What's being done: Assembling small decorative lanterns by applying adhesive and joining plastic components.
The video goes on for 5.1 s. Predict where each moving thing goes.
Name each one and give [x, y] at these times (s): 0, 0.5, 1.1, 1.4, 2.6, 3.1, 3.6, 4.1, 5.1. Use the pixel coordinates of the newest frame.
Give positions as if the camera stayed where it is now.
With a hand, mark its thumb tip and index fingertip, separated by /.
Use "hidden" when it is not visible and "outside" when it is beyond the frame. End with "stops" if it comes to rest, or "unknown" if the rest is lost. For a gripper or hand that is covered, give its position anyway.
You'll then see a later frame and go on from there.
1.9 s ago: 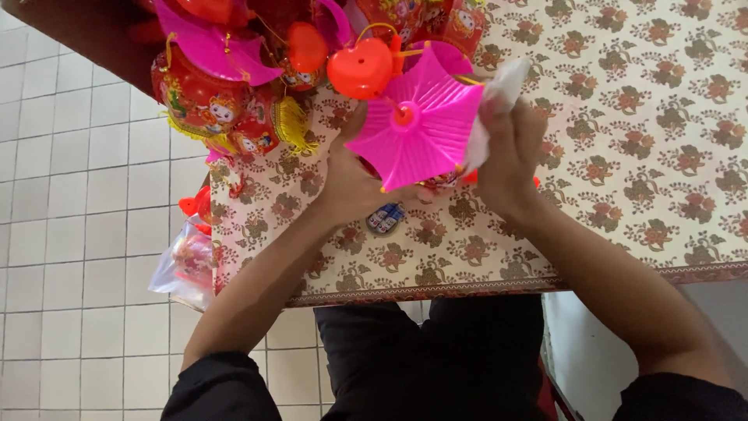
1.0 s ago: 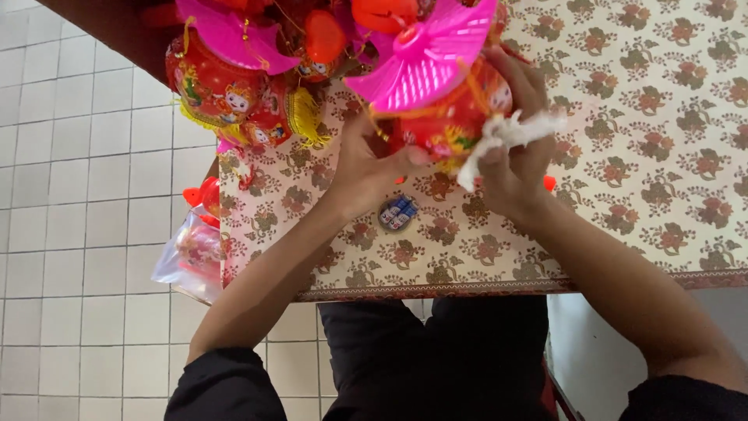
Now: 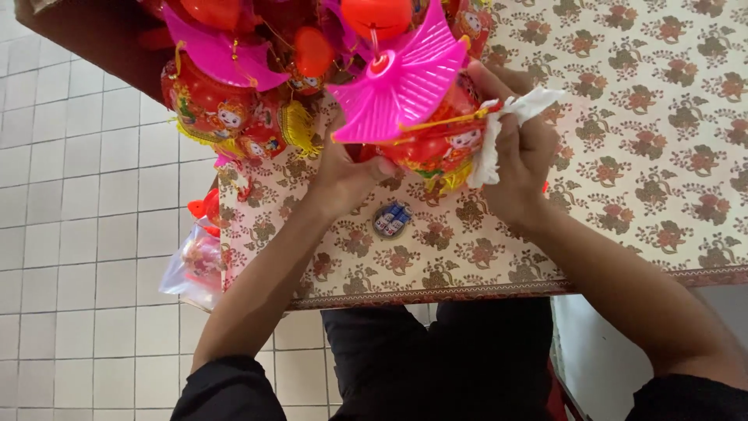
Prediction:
large red lantern with pink roof: [421, 103] [443, 117] [418, 111] [405, 101] [439, 114] [451, 116] [458, 123] [443, 100] [400, 96]
white tissue: [505, 123] [512, 85] [501, 111] [488, 106] [472, 119] [569, 56] [487, 114] [552, 45] [434, 139]
left hand: [390, 175]/[386, 115] [408, 165]/[417, 132] [421, 177]/[410, 129] [390, 143]/[384, 132] [388, 133]/[385, 89] [369, 137]/[389, 91] [380, 151]/[405, 101] [404, 143]/[391, 83] [404, 123]/[378, 71]
right hand: [504, 108]/[472, 66] [513, 93]/[472, 96] [514, 96]/[478, 129] [501, 101]/[467, 145] [454, 115]/[460, 99] [572, 25]/[544, 41] [475, 96]/[478, 106] [543, 13]/[577, 12] [455, 141]/[452, 138]

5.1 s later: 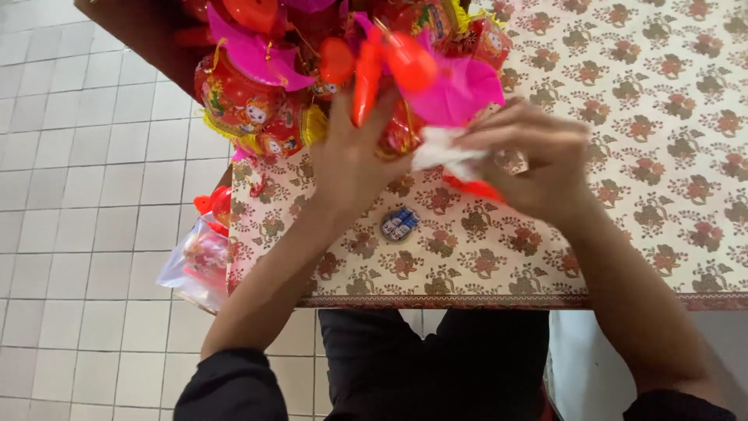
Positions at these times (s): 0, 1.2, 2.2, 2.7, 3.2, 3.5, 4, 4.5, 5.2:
large red lantern with pink roof: [432, 99] [516, 101] outside outside [719, 21] stops
white tissue: [446, 150] [520, 157] stops
small red lantern with pink roof: [482, 53] [482, 53] [482, 53] [482, 53] [513, 84] [507, 100] [620, 66] [585, 82] [587, 87]
orange lantern handle tube: [479, 189] [479, 189] [479, 189] [479, 189] [479, 189] [479, 189] [444, 153] [453, 155] [447, 176]
left hand: [418, 134]/[399, 83] [429, 108]/[401, 45] [745, 84]/[725, 51] [677, 80]/[675, 79] [501, 99]/[489, 67] [456, 127]/[473, 92] [461, 159]/[459, 137] [441, 166]/[449, 147] [447, 175]/[441, 156]
right hand: [468, 152]/[465, 149] [519, 103]/[553, 60] outside [730, 69]/outside [497, 86]/[537, 9] [500, 95]/[559, 7] [664, 54]/[644, 25] [612, 44]/[612, 33] [450, 175]/[457, 152]

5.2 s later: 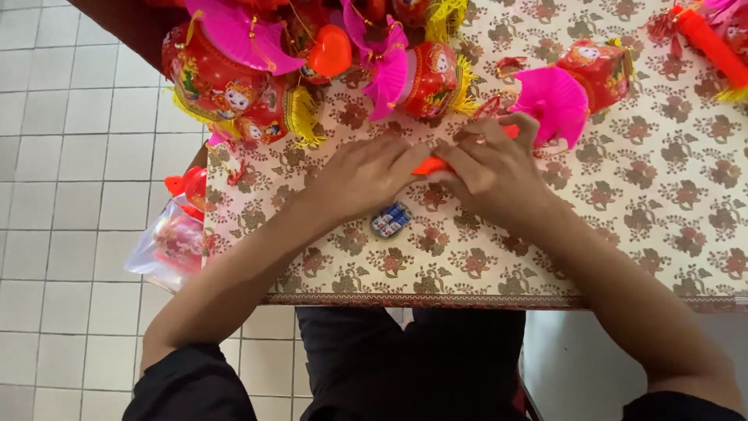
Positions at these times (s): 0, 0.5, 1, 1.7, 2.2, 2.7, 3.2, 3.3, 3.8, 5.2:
orange lantern handle tube: [428, 166] [416, 169] [420, 168] [429, 165] [421, 170] [395, 159] [415, 170] [413, 167] [410, 187] [417, 200]
blue and white batteries: [390, 220] [390, 220] [390, 220] [390, 220] [390, 220] [390, 220] [393, 224] [393, 225] [447, 176] [445, 200]
left hand: [425, 173]/[419, 153] [425, 193]/[420, 155] [425, 199]/[426, 150] [426, 173]/[417, 157] [418, 168]/[413, 164] [402, 179]/[416, 136] [422, 182]/[435, 154] [420, 179]/[431, 152] [430, 197]/[441, 163] [437, 207]/[454, 184]
right hand: [428, 173]/[437, 149] [434, 175]/[439, 149] [436, 177]/[441, 152] [434, 176]/[442, 154] [436, 172]/[442, 157] [422, 183]/[423, 169] [395, 221]/[394, 211] [400, 223]/[396, 214] [462, 185]/[466, 170] [446, 214]/[463, 199]

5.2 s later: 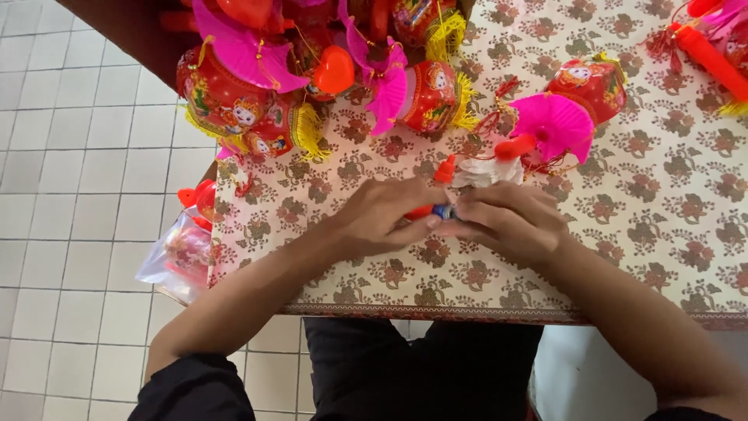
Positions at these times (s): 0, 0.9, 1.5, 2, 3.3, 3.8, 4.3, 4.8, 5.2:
orange lantern handle tube: [418, 212] [417, 211] [426, 208] [425, 214] [407, 177] [417, 187] [404, 172] [413, 178] [430, 184]
blue and white batteries: [443, 212] [462, 204] [454, 221] [441, 218] [499, 185] [468, 192] [420, 169] hidden hidden
left hand: [435, 218]/[452, 195] [423, 216]/[435, 200] [436, 215]/[448, 199] [437, 219]/[451, 200] [420, 181]/[426, 168] [427, 196]/[432, 176] [420, 183]/[429, 148] [423, 188]/[427, 168] [430, 192]/[435, 174]
right hand: [444, 225]/[460, 210] [454, 221]/[482, 215] [454, 237]/[481, 236] [439, 230]/[446, 225] [509, 190]/[522, 181] [454, 197]/[468, 179] [458, 190]/[456, 168] [444, 169]/[439, 158] [445, 187]/[440, 173]

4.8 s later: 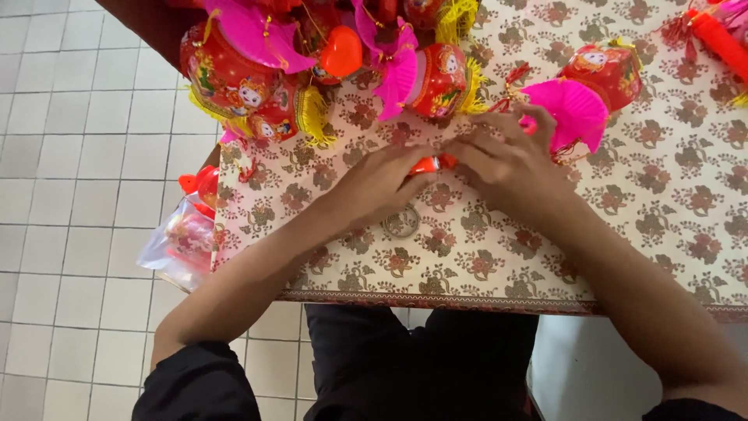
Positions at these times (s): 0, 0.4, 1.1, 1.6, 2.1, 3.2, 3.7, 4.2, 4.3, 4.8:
orange lantern handle tube: [423, 166] [441, 172] [440, 171] [439, 176] [433, 172] [427, 178] [445, 173] [440, 170] stops
left hand: [432, 176]/[437, 156] [441, 179]/[446, 162] [443, 177]/[444, 167] [441, 186]/[444, 176] [442, 188]/[442, 165] [437, 183]/[441, 169] [436, 172]/[448, 161] [443, 184]/[448, 155] [447, 187]/[452, 161] [448, 189]/[448, 166]
right hand: [455, 157]/[450, 145] [455, 175]/[452, 161] [450, 183]/[446, 156] [452, 186]/[449, 163] [451, 179]/[453, 161] [454, 186]/[458, 170] [456, 182]/[455, 165] [458, 176]/[459, 156] [457, 176]/[457, 154] [452, 186]/[462, 163]

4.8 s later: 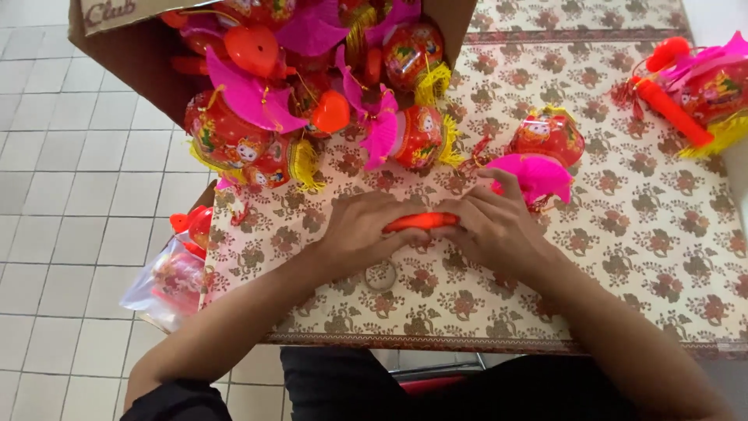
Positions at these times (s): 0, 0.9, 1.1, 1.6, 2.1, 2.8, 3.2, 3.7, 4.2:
small red lantern with pink roof: [540, 157] [540, 157] [540, 157] [540, 157] [540, 157] [486, 178] [515, 147] [523, 143] [517, 139]
orange lantern handle tube: [415, 221] [419, 220] [423, 224] [413, 221] [433, 219] [367, 164] [362, 150] [373, 187] [372, 169]
left hand: [424, 235]/[425, 213] [419, 233]/[416, 214] [412, 223]/[407, 231] [421, 235]/[417, 212] [421, 229]/[426, 205] [366, 171]/[375, 146] [359, 170]/[374, 151] [373, 185]/[392, 174] [369, 179]/[387, 167]
right hand: [429, 231]/[438, 210] [424, 235]/[438, 207] [423, 233]/[432, 208] [427, 232]/[438, 205] [446, 223]/[456, 205] [488, 210]/[479, 147] [475, 175]/[569, 115] [482, 164]/[583, 130] [484, 160]/[561, 120]

